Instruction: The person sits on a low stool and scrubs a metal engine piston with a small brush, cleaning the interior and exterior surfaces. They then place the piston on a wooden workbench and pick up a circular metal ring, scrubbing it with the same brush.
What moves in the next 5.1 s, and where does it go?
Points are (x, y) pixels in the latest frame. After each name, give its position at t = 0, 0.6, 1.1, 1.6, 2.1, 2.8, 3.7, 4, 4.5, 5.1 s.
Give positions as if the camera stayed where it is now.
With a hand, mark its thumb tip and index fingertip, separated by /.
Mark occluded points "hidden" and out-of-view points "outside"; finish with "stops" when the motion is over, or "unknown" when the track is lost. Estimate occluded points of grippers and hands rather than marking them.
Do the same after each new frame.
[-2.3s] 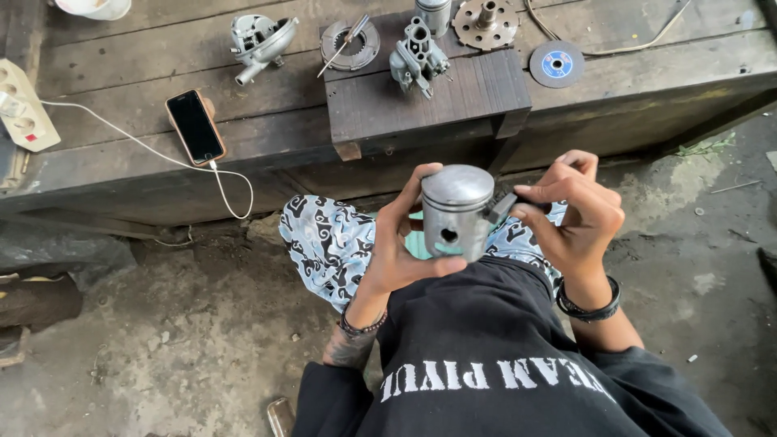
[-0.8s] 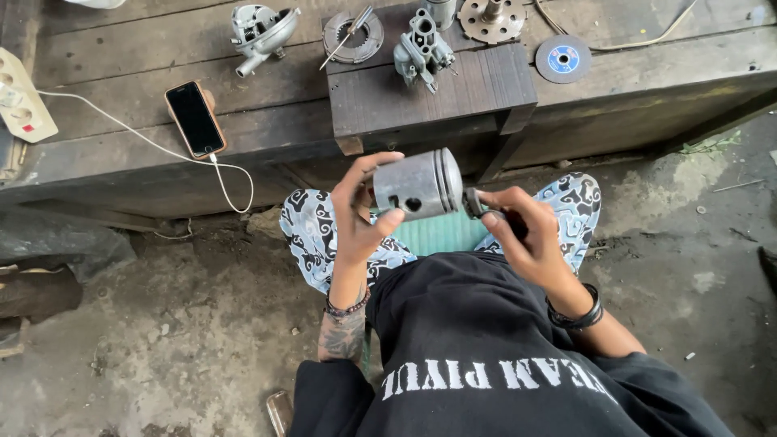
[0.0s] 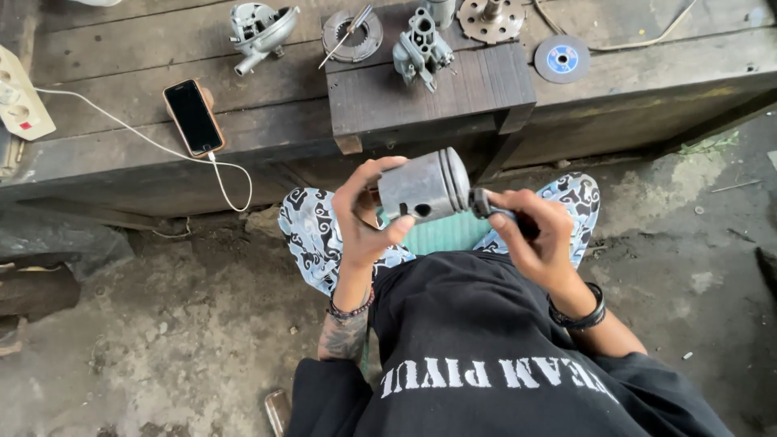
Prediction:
silver metal piston: (424, 187) (438, 206) (434, 200) (434, 212) (423, 193) (431, 206) (415, 193) (426, 210) (416, 203) (411, 194)
small black brush: (490, 208) (499, 185) (497, 187) (498, 182) (493, 203) (496, 192) (482, 214) (500, 186) (488, 200) (482, 213)
left hand: (416, 217)/(403, 166) (433, 239)/(420, 180) (431, 239)/(411, 180) (431, 251)/(415, 188) (423, 228)/(401, 176) (424, 249)/(409, 184) (404, 234)/(397, 163) (410, 247)/(411, 175) (398, 247)/(393, 173) (402, 234)/(385, 170)
right hand: (492, 212)/(488, 202) (499, 189)/(494, 176) (498, 193)/(492, 176) (499, 188)/(492, 179) (492, 209)/(487, 199) (496, 200)/(493, 189) (485, 223)/(484, 212) (496, 188)/(493, 177) (489, 205)/(486, 197) (483, 219)/(481, 208)

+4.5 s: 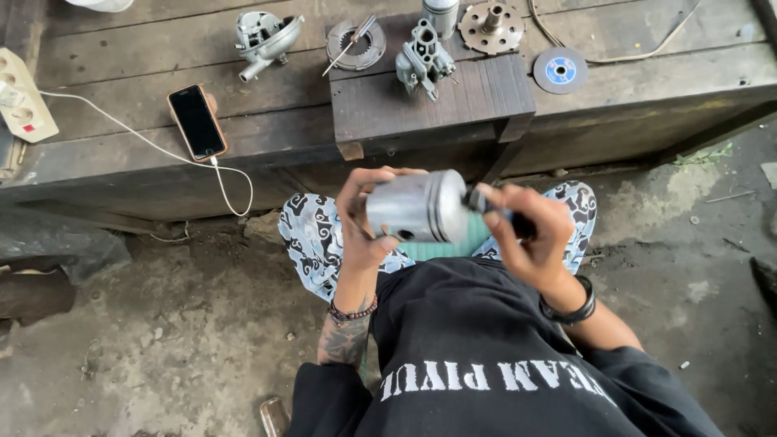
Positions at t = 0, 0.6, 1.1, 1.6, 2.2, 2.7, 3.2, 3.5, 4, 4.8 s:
silver metal piston: (416, 208) (411, 198) (421, 204) (430, 212) (446, 229) (444, 220) (436, 208) (421, 202) (449, 210) (414, 194)
small black brush: (487, 205) (481, 218) (489, 217) (502, 217) (518, 187) (520, 187) (531, 216) (491, 214) (519, 187) (481, 184)
left hand: (399, 251)/(394, 178) (402, 238)/(386, 175) (414, 241)/(395, 181) (422, 244)/(405, 181) (431, 256)/(415, 200) (429, 244)/(412, 187) (415, 228)/(403, 178) (398, 223)/(385, 175) (438, 236)/(416, 174) (397, 172)/(418, 152)
right hand: (488, 210)/(485, 202) (482, 223)/(480, 213) (487, 222)/(484, 210) (499, 225)/(502, 213) (520, 205)/(527, 194) (522, 200)/(532, 194) (535, 220)/(553, 222) (499, 228)/(499, 218) (528, 200)/(530, 185) (494, 199)/(495, 177)

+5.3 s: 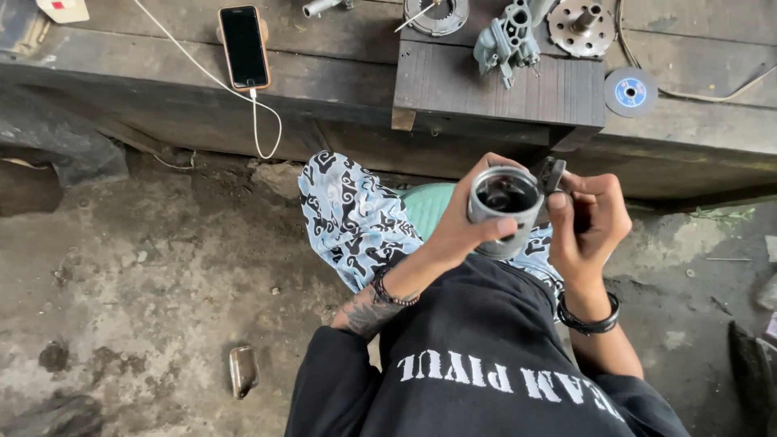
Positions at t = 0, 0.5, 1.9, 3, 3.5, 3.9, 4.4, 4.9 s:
silver metal piston: (505, 210) (512, 226) (500, 218) (505, 224) (488, 207) (481, 200) (507, 235) (494, 218)
small black brush: (552, 177) (567, 203) (553, 200) (553, 215) (520, 249) (509, 247) (550, 239) (534, 234)
left hand: (519, 233)/(523, 169) (523, 252)/(531, 191) (509, 236)/(521, 174) (515, 250)/(527, 183) (486, 208)/(512, 162) (486, 205)/(504, 156) (514, 266)/(533, 196) (499, 239)/(519, 177)
right hand: (554, 194)/(559, 180) (573, 221)/(580, 219) (550, 211)/(561, 200) (556, 228)/(565, 217) (515, 254)/(525, 248) (505, 255)/(513, 246) (548, 251)/(557, 246) (531, 247)/(545, 237)

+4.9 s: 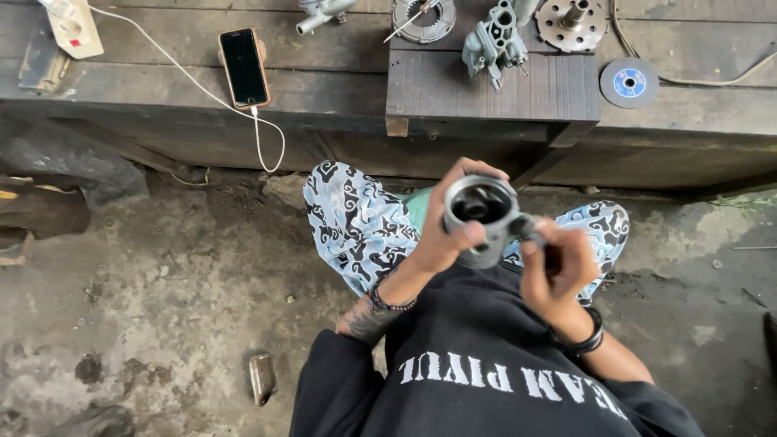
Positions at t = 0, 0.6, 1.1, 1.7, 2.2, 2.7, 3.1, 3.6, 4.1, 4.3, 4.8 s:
silver metal piston: (480, 218) (462, 208) (465, 210) (480, 221) (449, 149) (435, 137) (447, 87) outside (554, 36) (556, 38) (566, 31)
small black brush: (529, 232) (505, 245) (513, 236) (536, 214) (507, 198) (493, 187) (479, 197) (483, 204) stops
left hand: (482, 238)/(504, 177) (465, 226)/(479, 163) (469, 227)/(485, 164) (481, 229)/(503, 174) (435, 137)/(456, 134) (449, 163)/(412, 80) (460, 111)/(444, 64) (575, 14)/outside (554, 51)/(573, 11) (555, 55)/(577, 12) outside
right hand: (526, 245)/(541, 234) (505, 255)/(514, 245) (512, 248)/(522, 236) (532, 225)/(542, 211) (518, 207)/(514, 192) (501, 196)/(498, 180) (482, 201)/(478, 201) (479, 206)/(484, 214) stops

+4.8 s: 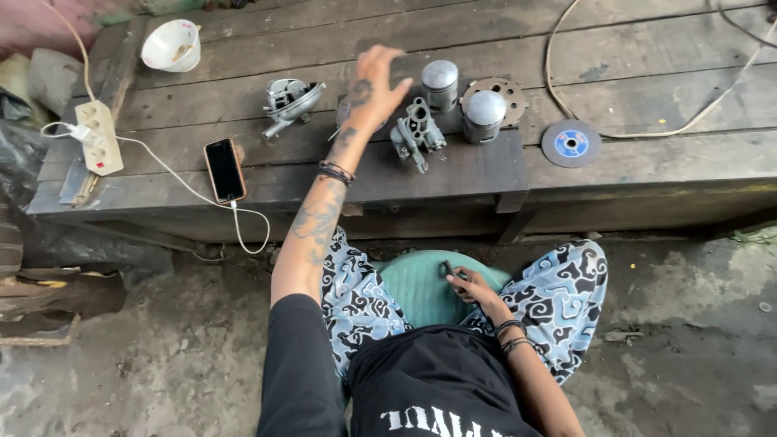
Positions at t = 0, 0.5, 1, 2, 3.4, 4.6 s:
small black brush: (450, 271) (450, 270) (450, 271) (450, 269) (439, 21) (420, 22)
flat metal ring with tabs: (368, 113) (368, 113) (368, 113) (368, 113) (331, 198) (329, 235)
small screwdriver: (362, 111) (362, 111) (362, 111) (390, 84) (420, 64) (388, 86)
left hand: (410, 79)/(404, 55) (390, 123)/(357, 81) (398, 122)/(371, 70) (392, 79)/(376, 63) (292, 199)/(329, 169) (292, 272)/(332, 198)
right hand: (444, 275)/(453, 280) (445, 275)/(455, 280) (445, 275)/(452, 278) (444, 274)/(450, 278) (428, 39)/(449, 42) (401, 43)/(423, 17)

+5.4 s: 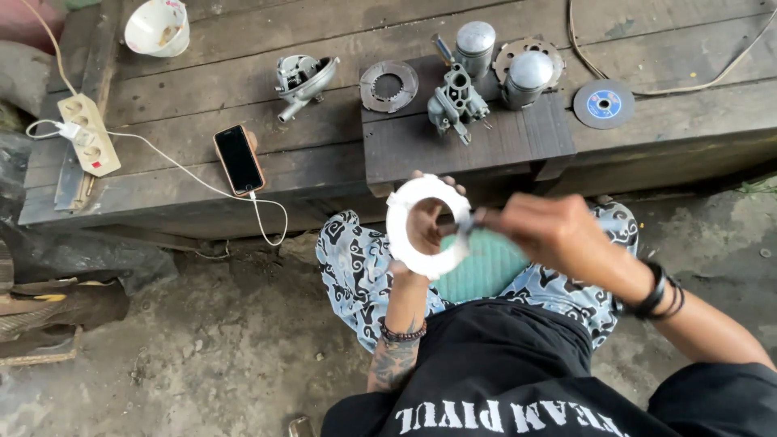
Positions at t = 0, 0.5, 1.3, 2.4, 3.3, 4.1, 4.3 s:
small black brush: (474, 222) (481, 264) (501, 239) (508, 257) (518, 253) (519, 244) (502, 289)
flat metal ring with tabs: (429, 226) (444, 240) (471, 262) (496, 253) (498, 271) (492, 260) (476, 264)
left hand: (400, 289)/(419, 175) (430, 219)/(434, 196) (464, 304)/(463, 219) (498, 304)/(496, 207) (505, 334)/(498, 226) (484, 338)/(479, 232) (470, 320)/(473, 226)
right hand: (495, 225)/(491, 236) (502, 267)/(496, 271) (507, 245)/(500, 240) (512, 266)/(508, 258) (522, 260)/(531, 266) (529, 249)/(534, 244) (507, 294)/(504, 281)

